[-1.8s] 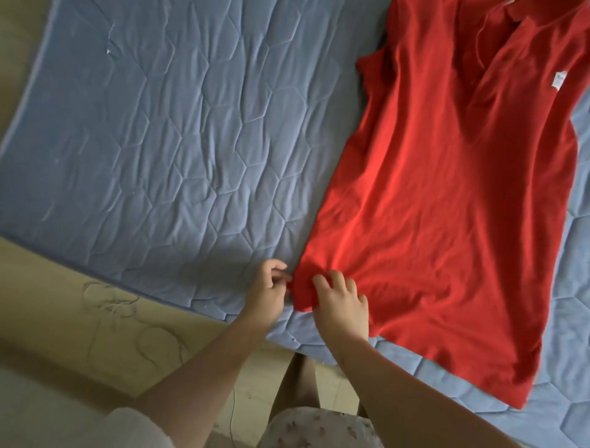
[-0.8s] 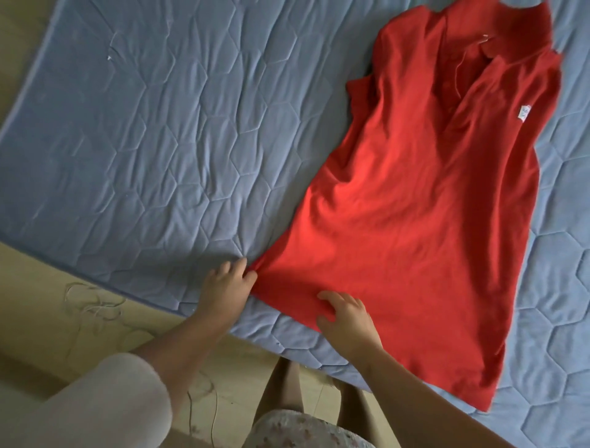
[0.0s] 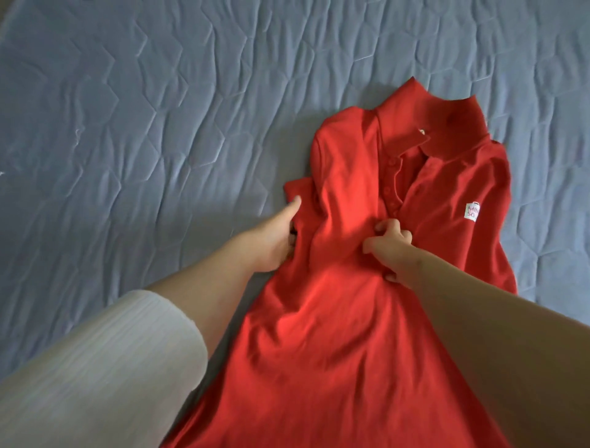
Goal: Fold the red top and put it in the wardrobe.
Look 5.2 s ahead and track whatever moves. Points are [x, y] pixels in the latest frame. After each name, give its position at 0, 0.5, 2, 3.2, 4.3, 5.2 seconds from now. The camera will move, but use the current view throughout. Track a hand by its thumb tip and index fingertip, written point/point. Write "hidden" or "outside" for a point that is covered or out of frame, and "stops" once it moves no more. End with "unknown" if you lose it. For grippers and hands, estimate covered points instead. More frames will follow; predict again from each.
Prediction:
red polo shirt: [378, 286] [360, 264] [400, 265] [419, 275] [401, 293] [367, 281]
left hand: [303, 197]/[327, 228] [248, 185]/[247, 175] [407, 254]/[399, 199] [507, 270]/[522, 230] [363, 221]/[366, 214] [310, 215]/[319, 190]
right hand: [362, 243]/[370, 227] [361, 243]/[374, 230] [459, 186]/[432, 210] [544, 256]/[551, 270] [445, 253]/[451, 221] [340, 275]/[365, 227]

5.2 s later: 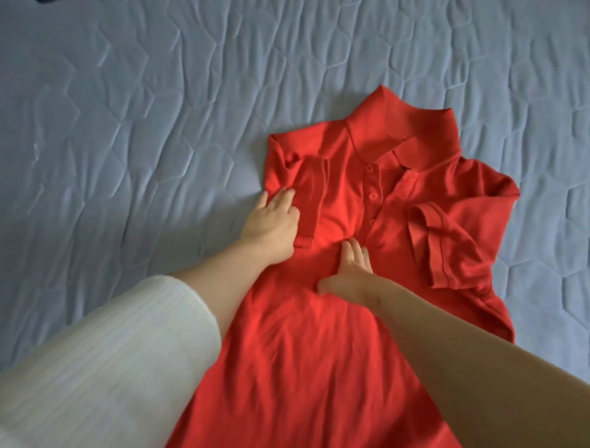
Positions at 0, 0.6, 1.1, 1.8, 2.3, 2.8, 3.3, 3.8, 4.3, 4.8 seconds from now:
red polo shirt: [341, 296] [375, 339] [388, 364] [334, 338] [288, 307] [290, 298] [273, 311] [280, 310] [274, 340] [271, 361]
left hand: [284, 229]/[293, 203] [403, 248]/[416, 233] [504, 288]/[489, 262] [372, 215]/[399, 193] [289, 197]/[263, 173] [267, 342]/[257, 320] [185, 412]/[176, 390] [192, 421]/[179, 400] outside [239, 314]/[216, 288]
right hand: [314, 290]/[342, 238] [512, 325]/[516, 319] [474, 412]/[478, 408] [367, 438]/[366, 351] [245, 415]/[260, 348] outside/[237, 430] outside outside outside [319, 387]/[334, 377]

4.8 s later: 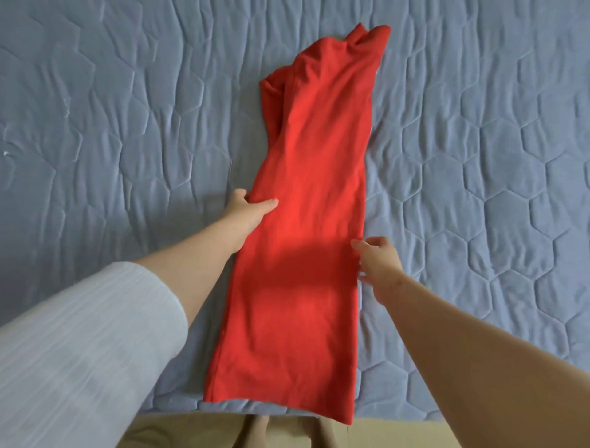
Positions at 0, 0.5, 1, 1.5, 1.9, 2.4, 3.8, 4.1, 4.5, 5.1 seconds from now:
red polo shirt: [309, 231] [314, 193] [315, 173] [314, 187] [311, 199] [308, 214] [320, 107] [312, 208] [311, 233] [319, 215]
left hand: [277, 195]/[252, 189] [303, 73]/[275, 59] [279, 68]/[280, 56] [279, 89]/[255, 74] [292, 188]/[284, 188] [270, 312]/[263, 308] [276, 178]/[270, 170] [262, 283]/[258, 268] [273, 230]/[256, 217] [271, 156]/[269, 154]
right hand: [351, 239]/[360, 238] [365, 117]/[371, 121] [360, 56]/[363, 52] [366, 42]/[378, 44] [334, 188]/[340, 187] [317, 318]/[318, 315] [347, 191]/[353, 193] [342, 298]/[347, 300] [331, 246]/[354, 237] [380, 144]/[376, 144]

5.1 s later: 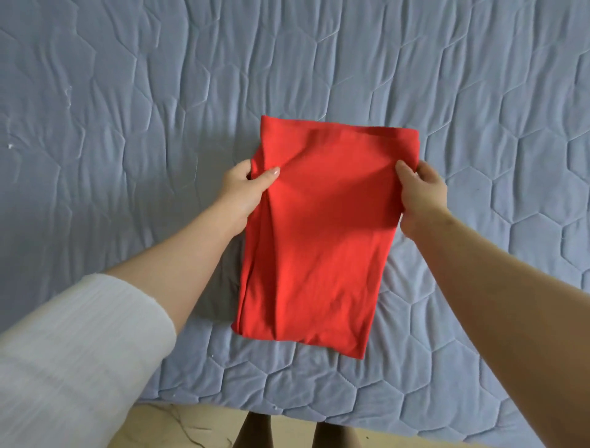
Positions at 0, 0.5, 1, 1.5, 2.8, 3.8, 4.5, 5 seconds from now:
red polo shirt: [324, 236] [318, 240] [327, 157] [311, 282] [302, 267] hidden hidden hidden
left hand: [278, 169]/[275, 167] [285, 235]/[276, 233] [244, 197]/[246, 189] [269, 299]/[259, 286] [286, 257]/[268, 225] unknown
right hand: [397, 163]/[393, 163] [352, 223]/[350, 231] [403, 183]/[404, 187] [342, 294]/[354, 285] [322, 253]/[338, 221] unknown

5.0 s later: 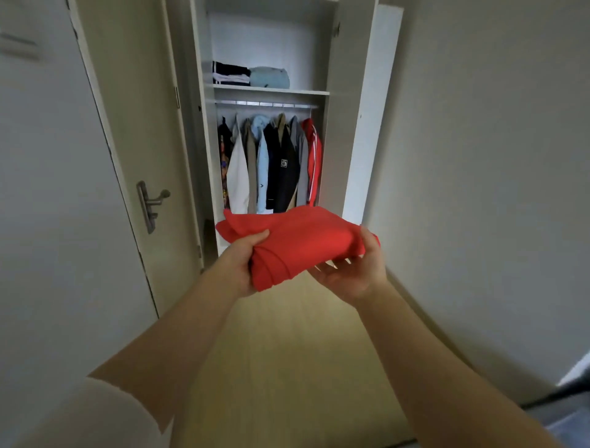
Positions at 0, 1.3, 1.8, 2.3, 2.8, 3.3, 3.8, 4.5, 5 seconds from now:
red polo shirt: [297, 242] [263, 135] [284, 111] [299, 95] [302, 80] [304, 86] [301, 86] [299, 86] [295, 85]
left hand: [273, 232]/[274, 236] [237, 119]/[250, 128] unknown
right hand: [350, 222]/[331, 229] [277, 128]/[273, 131] unknown

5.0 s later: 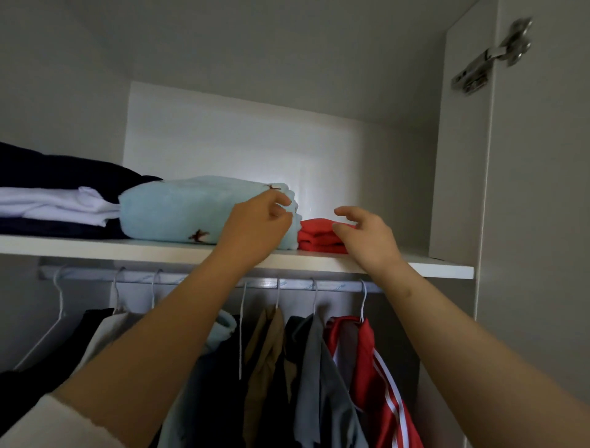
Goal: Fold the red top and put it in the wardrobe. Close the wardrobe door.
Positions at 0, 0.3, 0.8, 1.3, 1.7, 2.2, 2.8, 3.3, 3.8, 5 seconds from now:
white wardrobe door with black knob: outside outside outside outside outside outside outside outside [20, 313] [24, 367]
left hand: [285, 208]/[294, 200] [259, 232]/[263, 232] [195, 389]/[198, 398] unknown
right hand: [337, 220]/[331, 205] [327, 236]/[318, 227] [291, 375]/[281, 358] unknown

